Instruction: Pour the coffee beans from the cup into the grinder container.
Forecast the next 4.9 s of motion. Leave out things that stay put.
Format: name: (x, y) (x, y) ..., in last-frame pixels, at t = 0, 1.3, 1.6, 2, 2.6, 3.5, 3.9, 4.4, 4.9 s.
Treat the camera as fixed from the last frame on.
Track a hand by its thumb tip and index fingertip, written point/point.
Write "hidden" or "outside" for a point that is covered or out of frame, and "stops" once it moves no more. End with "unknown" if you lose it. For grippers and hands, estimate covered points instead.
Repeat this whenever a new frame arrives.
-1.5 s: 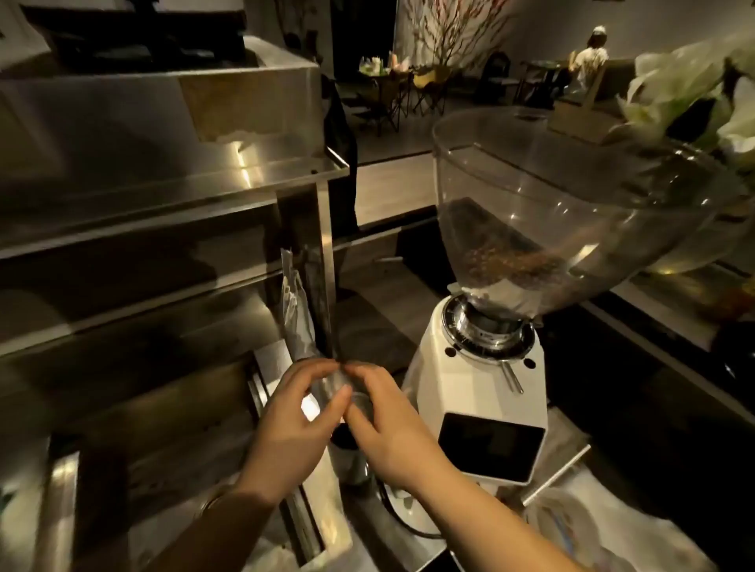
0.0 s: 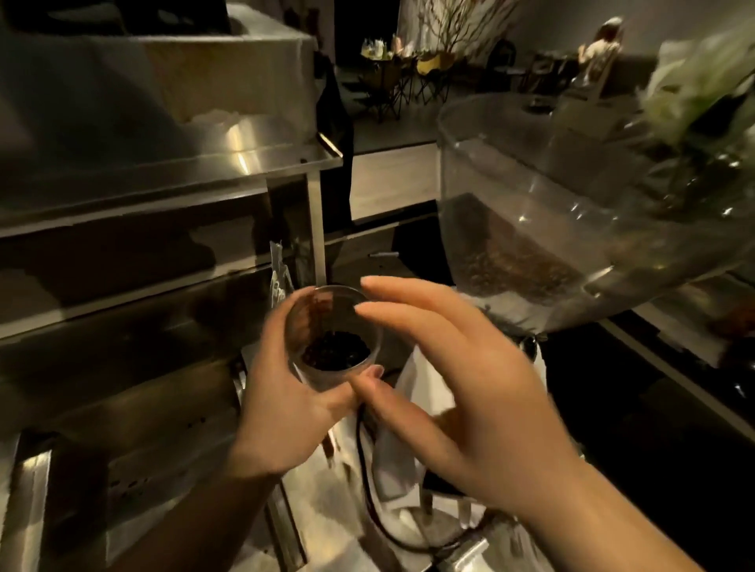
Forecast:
clear plastic shaker cup: (335, 346) outside outside outside outside outside outside stops
left hand: (379, 379)/(324, 294) (663, 9)/outside (650, 38)/outside (633, 74)/outside (625, 77)/outside (620, 88)/outside (624, 91)/(630, 7) (621, 99)/(631, 16) (624, 96)/(631, 16)
right hand: (366, 371)/(369, 298) (669, 47)/(645, 68) (658, 54)/(638, 78) (649, 63)/(627, 88) (646, 63)/(625, 88) (666, 63)/(646, 84) (638, 94)/(615, 114) stops

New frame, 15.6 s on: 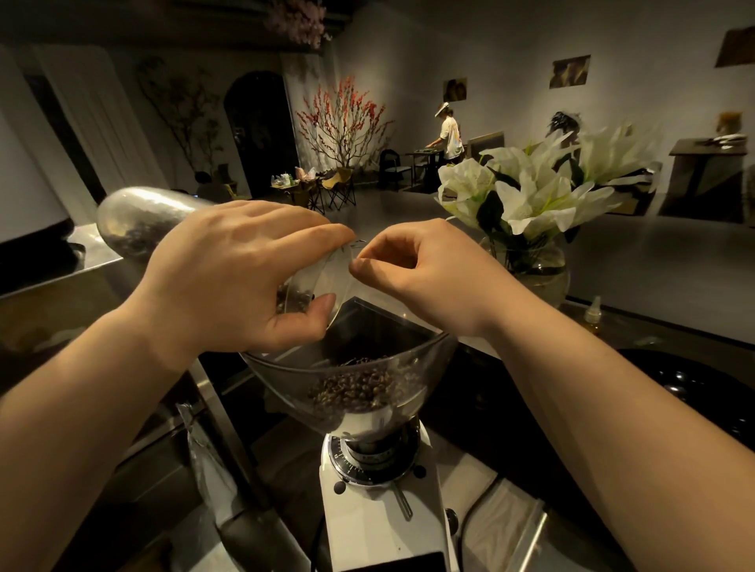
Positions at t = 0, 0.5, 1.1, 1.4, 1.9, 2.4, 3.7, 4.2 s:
clear plastic shaker cup: (153, 224) (155, 223) (160, 222) (161, 221) (168, 218) (172, 215) (212, 206) (220, 225)
left hand: (332, 286)/(342, 231) (334, 288)/(344, 232) (334, 293)/(350, 236) (333, 294)/(349, 236) (335, 297)/(353, 241) (337, 302)/(357, 247) (340, 330)/(366, 279) (354, 322)/(359, 274)
right hand: (351, 259)/(356, 268) (351, 259)/(356, 271) (350, 261)/(358, 274) (350, 261)/(359, 277) (348, 264)/(357, 280) (346, 267)/(358, 286) (359, 283)/(356, 293) (364, 262)/(353, 242)

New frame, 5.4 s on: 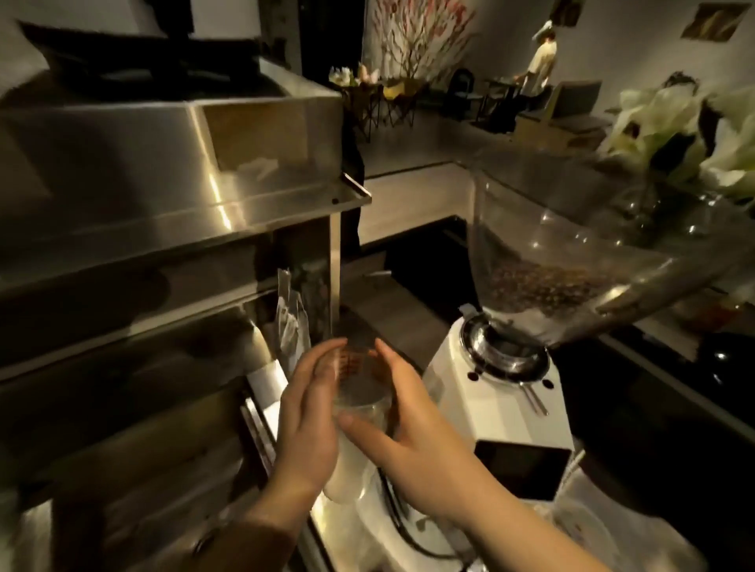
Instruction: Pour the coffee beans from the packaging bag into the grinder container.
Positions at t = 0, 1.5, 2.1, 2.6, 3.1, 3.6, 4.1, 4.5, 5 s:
clear plastic shaker cup: (357, 413) (352, 492) (352, 492) (352, 492) (352, 492) (352, 492) (352, 492) (348, 498) (343, 506)
clear domed shaker lid: hidden outside outside outside outside (709, 563) (472, 493) (368, 482) (363, 480)
left hand: (331, 359)/(348, 344) (382, 458)/(393, 436) outside/(648, 548) outside/(681, 568) outside/(661, 567) outside/(718, 493) (501, 522)/(463, 439) (382, 517)/(348, 429) (378, 531)/(346, 440)
right hand: (336, 413)/(377, 333) (382, 500)/(390, 450) outside/(616, 552) outside/(663, 569) outside outside/(747, 540) (461, 549)/(482, 460) (356, 516)/(360, 451) (346, 502)/(354, 451)

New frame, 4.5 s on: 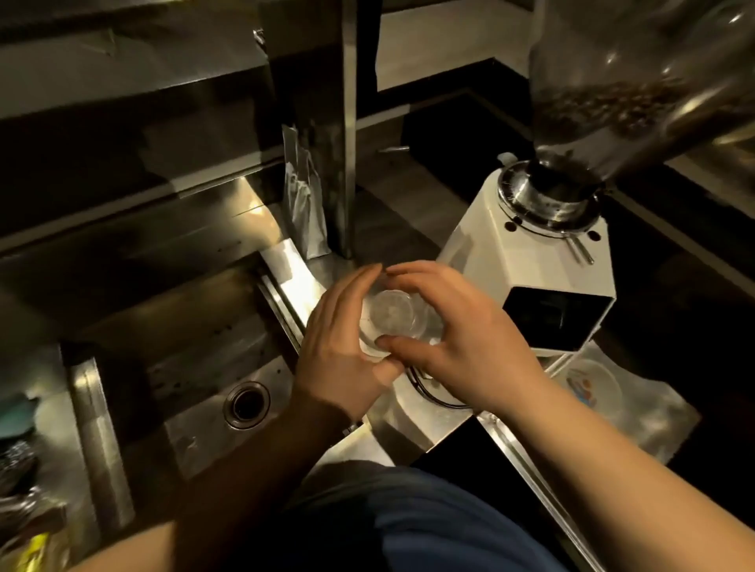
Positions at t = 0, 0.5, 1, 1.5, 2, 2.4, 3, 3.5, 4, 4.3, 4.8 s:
clear domed shaker lid: (393, 318) (386, 321) stops
silver foil coffee bag: (303, 200) (303, 200) (303, 200) (303, 200) (303, 200) (303, 200) (303, 200) (303, 200) (303, 200) (301, 190) (283, 177)
left hand: (407, 348)/(372, 268) (402, 362)/(368, 285) (396, 364)/(365, 293) (396, 365)/(360, 291) (395, 368)/(358, 293) (395, 368)/(360, 291) (399, 379)/(357, 283) (321, 180)/(296, 146) (331, 194)/(309, 149) (332, 196)/(314, 152) (335, 196)/(296, 154)
right hand: (384, 341)/(386, 284) (372, 335)/(378, 291) (371, 353)/(378, 280) (374, 359)/(386, 274) (362, 352)/(384, 267) (357, 348)/(381, 275) (349, 342)/(371, 272) (353, 202)/(359, 178) (343, 192)/(344, 178) stops

